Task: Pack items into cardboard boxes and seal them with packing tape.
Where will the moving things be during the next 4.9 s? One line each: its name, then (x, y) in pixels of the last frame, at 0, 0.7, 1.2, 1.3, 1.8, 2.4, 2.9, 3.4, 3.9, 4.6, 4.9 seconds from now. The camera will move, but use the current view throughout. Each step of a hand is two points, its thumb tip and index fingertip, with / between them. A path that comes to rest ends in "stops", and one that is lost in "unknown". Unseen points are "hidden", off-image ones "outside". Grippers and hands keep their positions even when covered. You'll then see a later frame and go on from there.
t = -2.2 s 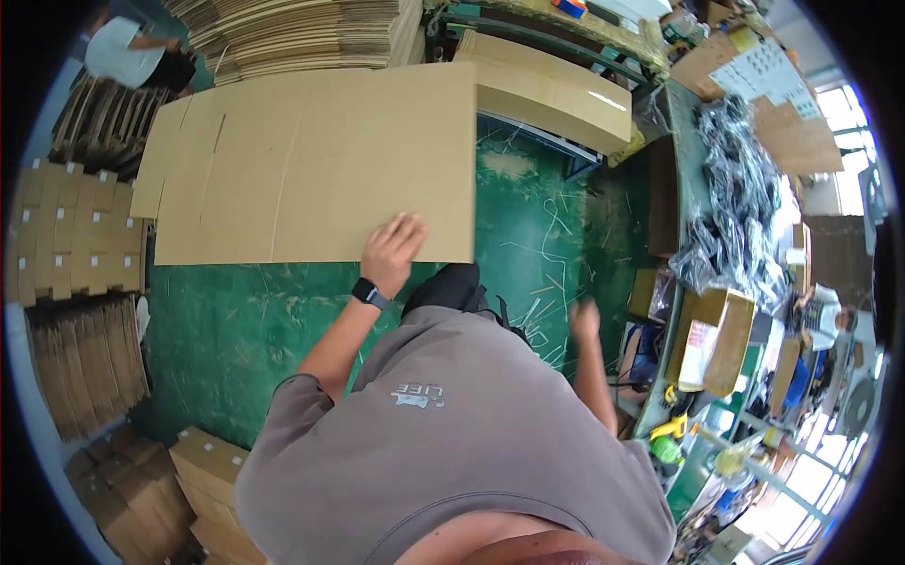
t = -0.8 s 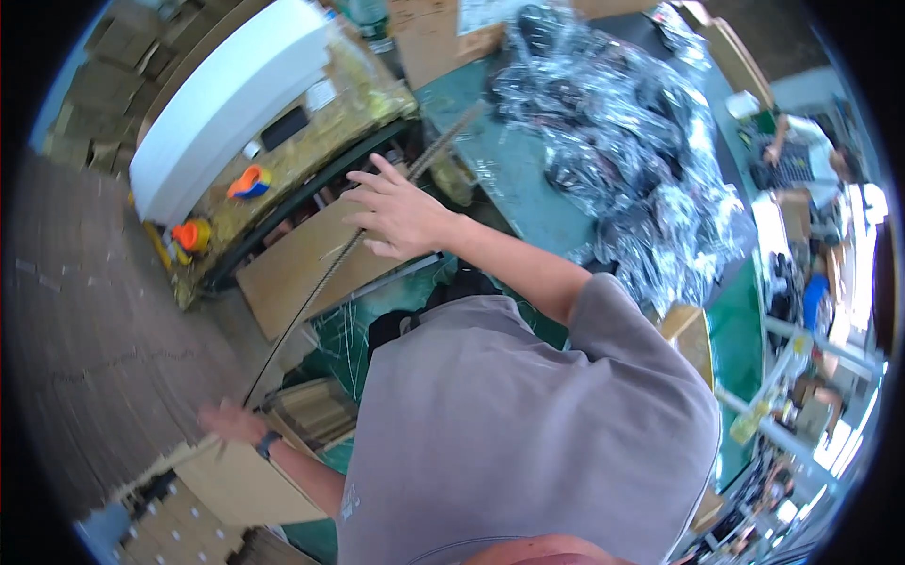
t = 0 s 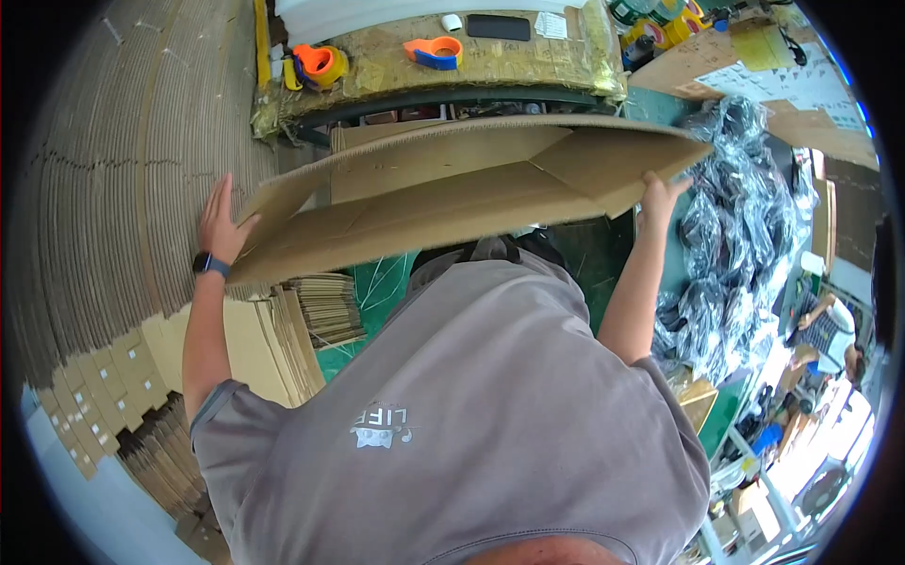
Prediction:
long cardboard box: (460, 191) (448, 168) (447, 141) (459, 150) (466, 149) (430, 163) (442, 158) (472, 165) (471, 155) (455, 166) (463, 164)
orange and blue tape dispenser: (434, 54) (434, 54) (434, 54) (434, 54) (434, 54) (467, 50) (475, 188) (518, 263) (524, 241) (329, 183) (511, 135)
left hand: (251, 210)/(226, 177) (337, 242)/(336, 206) (359, 194)/(319, 155) (364, 196)/(317, 168) (402, 164)/(383, 136) (427, 165)/(415, 100) (418, 161)/(404, 100) (416, 160)/(401, 111) (483, 239)/(499, 204) (289, 188)/(287, 195) (290, 179)/(297, 199)
right hand: (648, 171)/(678, 164) (561, 194)/(578, 175) (507, 56)/(500, 41) (513, 106)/(505, 80) (459, 69)/(460, 67) (447, 39)/(460, 39) (465, 201)/(481, 186) (513, 260)/(519, 244) (543, 285)/(527, 232) (334, 192)/(326, 182) (526, 149)/(507, 131)

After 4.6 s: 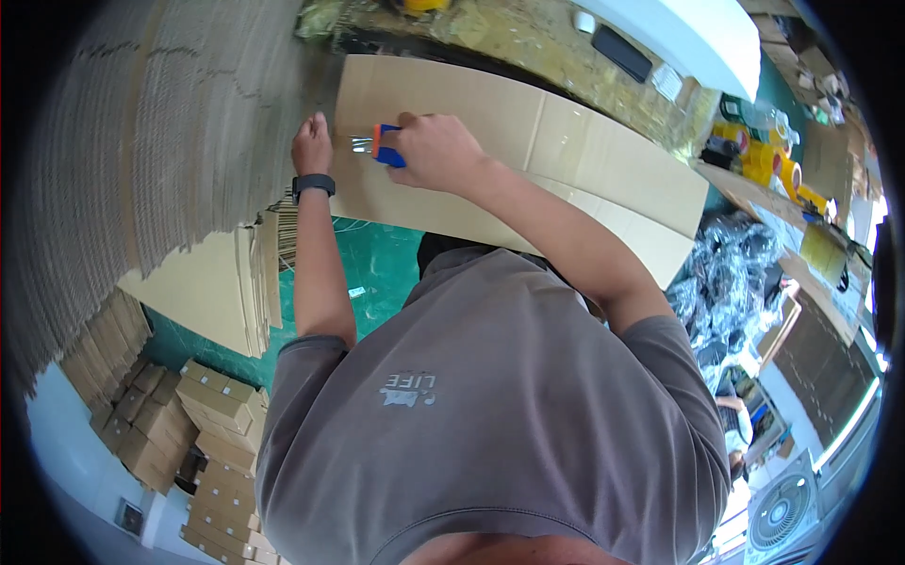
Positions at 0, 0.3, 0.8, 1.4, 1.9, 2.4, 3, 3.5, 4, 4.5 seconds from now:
long cardboard box: (516, 169) (523, 172) (571, 190) (585, 189) (524, 173) (557, 162) (527, 129) (561, 147) stops
orange and blue tape dispenser: (392, 145) (606, 200) (683, 235) (690, 195) (691, 182) stops
bagged black bicycle saddle: hidden hidden hidden hidden hidden hidden (645, 364) (639, 328) (639, 296) (639, 211)
bagged black bicycle saddle: hidden hidden hidden hidden hidden hidden hidden hidden (686, 323) (698, 310)
left hand: (324, 113)/(315, 115) (334, 107)/(327, 127) (594, 166)/(572, 130) (584, 161)/(549, 122) (321, 122)/(291, 138) (287, 122)/(305, 128) (476, 180)/(476, 177) (662, 345)/(652, 327) (662, 350)/(662, 328) (651, 290)/(658, 242)
right hand: (399, 165)/(391, 146) (615, 228)/(607, 199) (691, 253)/(690, 237) (690, 209)/(696, 192) (659, 204)/(663, 214) (678, 315)/(666, 293) (651, 348)/(662, 355) (645, 371)/(641, 367) (691, 361)/(706, 363) (695, 358)/(695, 345)

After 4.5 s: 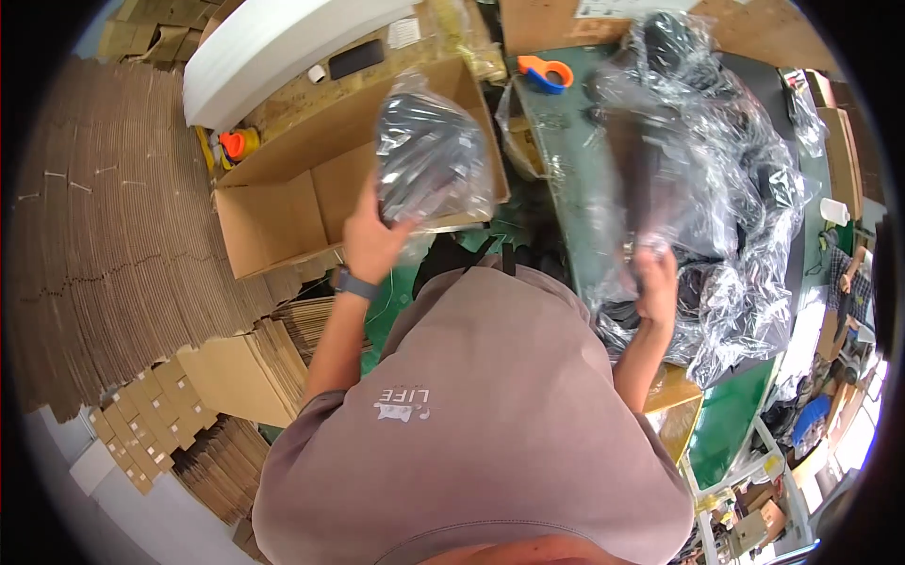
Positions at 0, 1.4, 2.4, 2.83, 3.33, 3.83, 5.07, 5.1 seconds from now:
bagged black bicycle saddle: (428, 153) (304, 207) (315, 196) stops
bagged black bicycle saddle: (648, 184) (331, 200) (339, 185) stops
bagged black bicycle saddle: (632, 303) (632, 303) (623, 286) (654, 274) (589, 233) (603, 233) (359, 187) (365, 185)
bagged black bicycle saddle: (608, 365) (608, 365) (608, 365) (608, 365) (597, 361) (615, 349) (382, 178) (388, 167)
left hand: (419, 215)/(379, 172) (327, 187)/(316, 163) (591, 294)/(587, 297) (672, 332)/(670, 334) (586, 276)/(575, 263) (570, 269)/(567, 242) (392, 195)/(385, 169) (399, 189)/(392, 161)
right hand: (638, 246)/(636, 230) (459, 174)/(465, 170) (651, 270)/(678, 274) (660, 310)/(666, 306) (632, 348)/(648, 363) (653, 345)/(669, 352) (422, 177)/(425, 164) (446, 172)/(451, 158)

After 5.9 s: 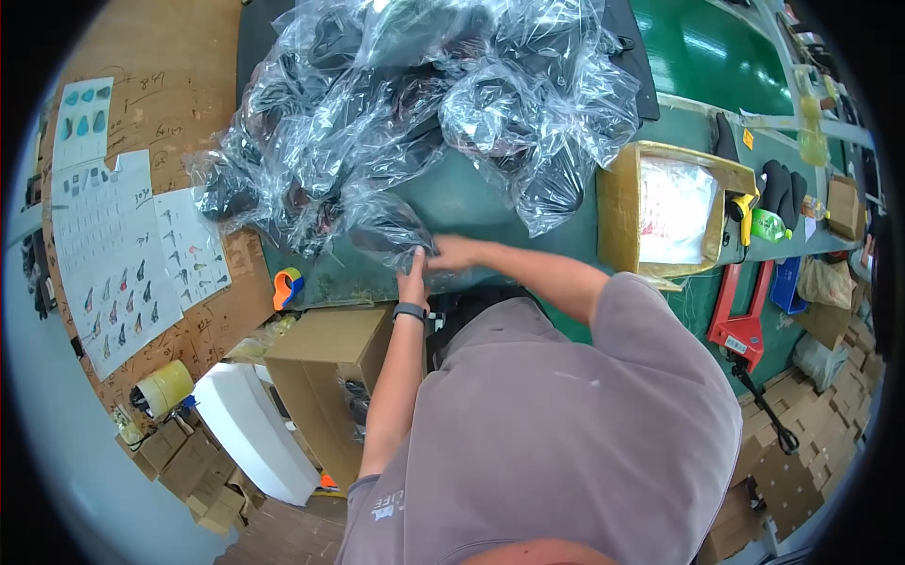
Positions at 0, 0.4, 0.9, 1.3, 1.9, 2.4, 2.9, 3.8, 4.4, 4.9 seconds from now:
bagged black bicycle saddle: (389, 229) (450, 261) (423, 277) (356, 368) (357, 359) (370, 371) (361, 377) stops
bagged black bicycle saddle: (549, 186) (536, 185) (482, 208) (464, 249) (346, 346) (373, 343) (353, 363) stops
bagged black bicycle saddle: hidden hidden hidden hidden hidden hidden hidden (397, 240) (307, 416) (383, 321)
bagged black bicycle saddle: hidden hidden hidden hidden hidden hidden hidden (502, 109) (311, 382) (326, 352)
left hand: (421, 255)/(412, 258) (458, 300)/(424, 277) (437, 314)/(430, 297) (385, 411)/(367, 380) (381, 366)/(370, 364) (389, 370)/(376, 375) (325, 375)/(299, 375) (426, 301)/(341, 266) (320, 413)/(317, 403) (384, 318)/(373, 307)
right hand: (426, 263)/(437, 256) (539, 187)/(569, 155) (512, 204)/(496, 176) (490, 269)/(473, 234) (354, 423)/(345, 382) (371, 372)/(369, 370) (418, 206)/(412, 185) (507, 204)/(491, 160) (335, 410)/(331, 378) (348, 361)/(324, 344)

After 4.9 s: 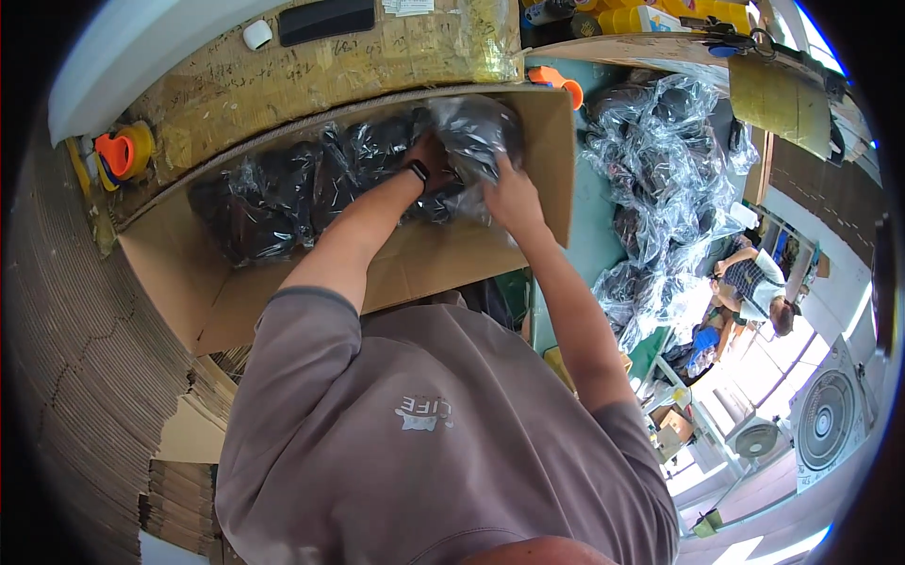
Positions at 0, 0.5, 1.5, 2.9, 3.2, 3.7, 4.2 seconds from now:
white foam sheet: hidden hidden (282, 154) (317, 186) stops
bagged black bicycle saddle: (438, 169) (412, 147) hidden hidden hidden hidden hidden
bagged black bicycle saddle: (481, 141) (449, 134) hidden hidden hidden hidden hidden
bagged black bicycle saddle: hidden hidden hidden (551, 224) (612, 258) (500, 300) (192, 276)
bagged black bicycle saddle: hidden hidden hidden (657, 228) (611, 211) (567, 182) (264, 226)
left hand: (448, 174)/(448, 152) (396, 269)/(387, 227) (432, 230)/(432, 220) (528, 246)/(528, 212) (604, 287)/(586, 265) (463, 371)/(457, 292) (181, 262)/(183, 241)
right hand: (486, 185)/(499, 143) (452, 174)/(449, 131) (556, 278)/(558, 264) (637, 236)/(651, 227) (602, 243)/(633, 222) (563, 216)/(580, 202) (318, 266)/(315, 219)

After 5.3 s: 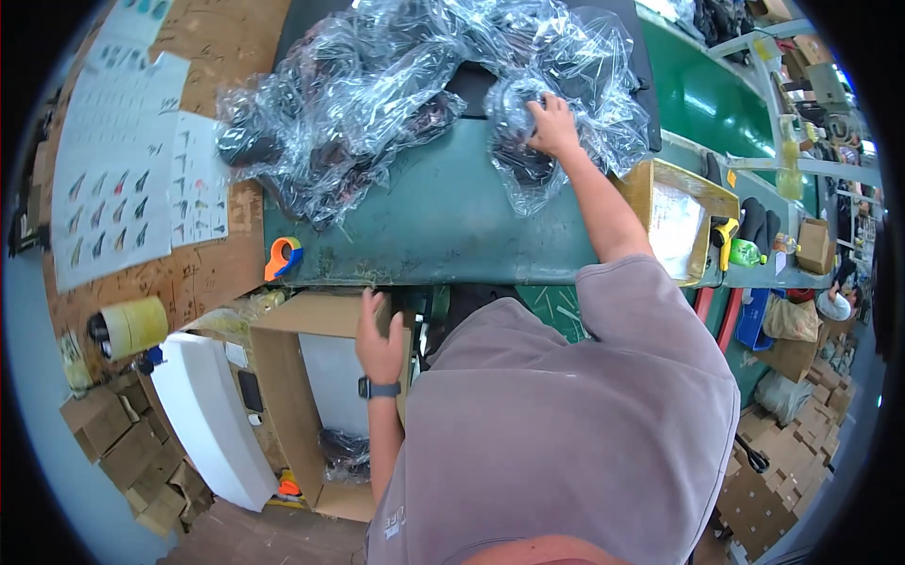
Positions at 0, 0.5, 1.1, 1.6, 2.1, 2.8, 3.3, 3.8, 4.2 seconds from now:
bagged black bicycle saddle: (520, 110) (486, 182) (478, 220) (344, 415) (339, 432) (345, 419) stops
bagged black bicycle saddle: (526, 162) (526, 162) (502, 155) (326, 305) (349, 393) (341, 400) stops
bagged black bicycle saddle: hidden hidden hidden hidden hidden (436, 108) (442, 184) (482, 227) (380, 298)
bagged black bicycle saddle: hidden hidden hidden hidden hidden hidden (589, 99) (569, 93) (473, 169)
left hand: (396, 316)/(366, 292) (450, 257)/(460, 208) (480, 273)/(471, 258) (331, 433)/(329, 425) (367, 437)/(344, 435) (412, 310)/(391, 285) (458, 230)/(434, 183) (490, 265)/(464, 242) (415, 354)/(402, 324)
right hand: (533, 135)/(531, 102) (534, 168)/(506, 140) (511, 181)/(508, 146) (358, 336)/(344, 309) (377, 393)/(357, 375) (455, 108)/(470, 94) (461, 175)/(470, 160) (594, 94)/(575, 69) (495, 199)/(500, 160)

